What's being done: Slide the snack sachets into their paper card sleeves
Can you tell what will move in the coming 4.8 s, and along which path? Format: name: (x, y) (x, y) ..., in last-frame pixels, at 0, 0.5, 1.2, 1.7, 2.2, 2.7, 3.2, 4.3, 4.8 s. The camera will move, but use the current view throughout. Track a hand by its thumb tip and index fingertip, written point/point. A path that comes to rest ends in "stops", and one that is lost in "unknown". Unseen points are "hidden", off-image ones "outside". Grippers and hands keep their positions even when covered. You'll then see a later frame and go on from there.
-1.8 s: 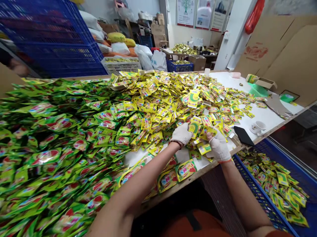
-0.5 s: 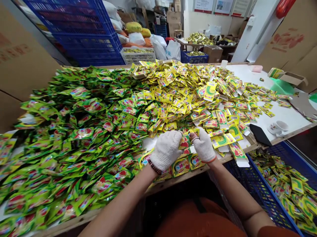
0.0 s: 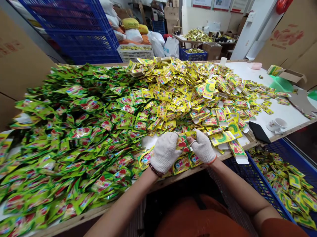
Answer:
yellow-green card sleeve: (184, 142) (184, 141) (183, 142) (182, 141) (182, 140) (183, 139) (181, 139) (183, 152) (183, 153)
left hand: (179, 147)/(178, 135) (178, 147)/(177, 135) (179, 146)/(177, 135) (177, 147)/(178, 133) (179, 142)/(178, 131) (180, 142)/(178, 130) (181, 139)/(179, 136) (191, 163)/(191, 153) (191, 163)/(190, 157)
right hand: (187, 136)/(189, 137) (185, 139)/(192, 143) (188, 136)/(192, 140) (186, 141)/(194, 142) (183, 140)/(182, 141) (179, 144)/(184, 146) (185, 140)/(189, 132) (185, 146)/(183, 131) (189, 144)/(178, 142)

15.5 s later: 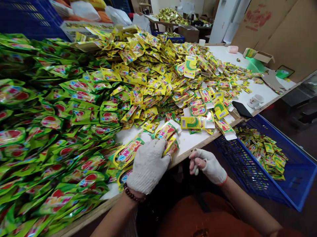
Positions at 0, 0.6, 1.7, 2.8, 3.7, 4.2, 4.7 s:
yellow-green card sleeve: (170, 149) (188, 169) (187, 175) hidden hidden hidden hidden
yellow-green card sleeve: (166, 132) (166, 132) (166, 132) (169, 130) (185, 173) (188, 175) (188, 175)
left hand: (170, 151)/(166, 149) (185, 171)/(179, 155) (198, 186)/(193, 179) (174, 143)/(171, 132) (185, 167)/(181, 159) (200, 186)/(198, 174) (199, 187)/(196, 177)
right hand: (195, 159)/(191, 159) (192, 165)/(194, 154) (193, 171)/(183, 164) (268, 133)/(260, 121) (190, 165)/(187, 162) (192, 165)/(184, 156) (190, 165)/(184, 162)

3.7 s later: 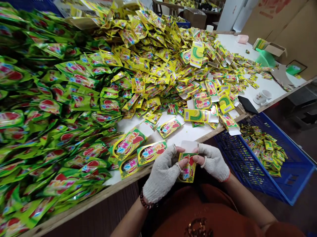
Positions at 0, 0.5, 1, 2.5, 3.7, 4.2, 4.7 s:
yellow-green card sleeve: (169, 127) (169, 127) (169, 127) (182, 141) (194, 171) stops
left hand: (187, 159)/(182, 151) (201, 179)/(199, 167) (201, 179)/(197, 169) unknown
right hand: (192, 158)/(189, 154) (195, 158)/(186, 149) (192, 157)/(186, 154) (190, 145)/(194, 128) (200, 162)/(193, 158) (198, 164)/(192, 158) (199, 167)/(191, 157)

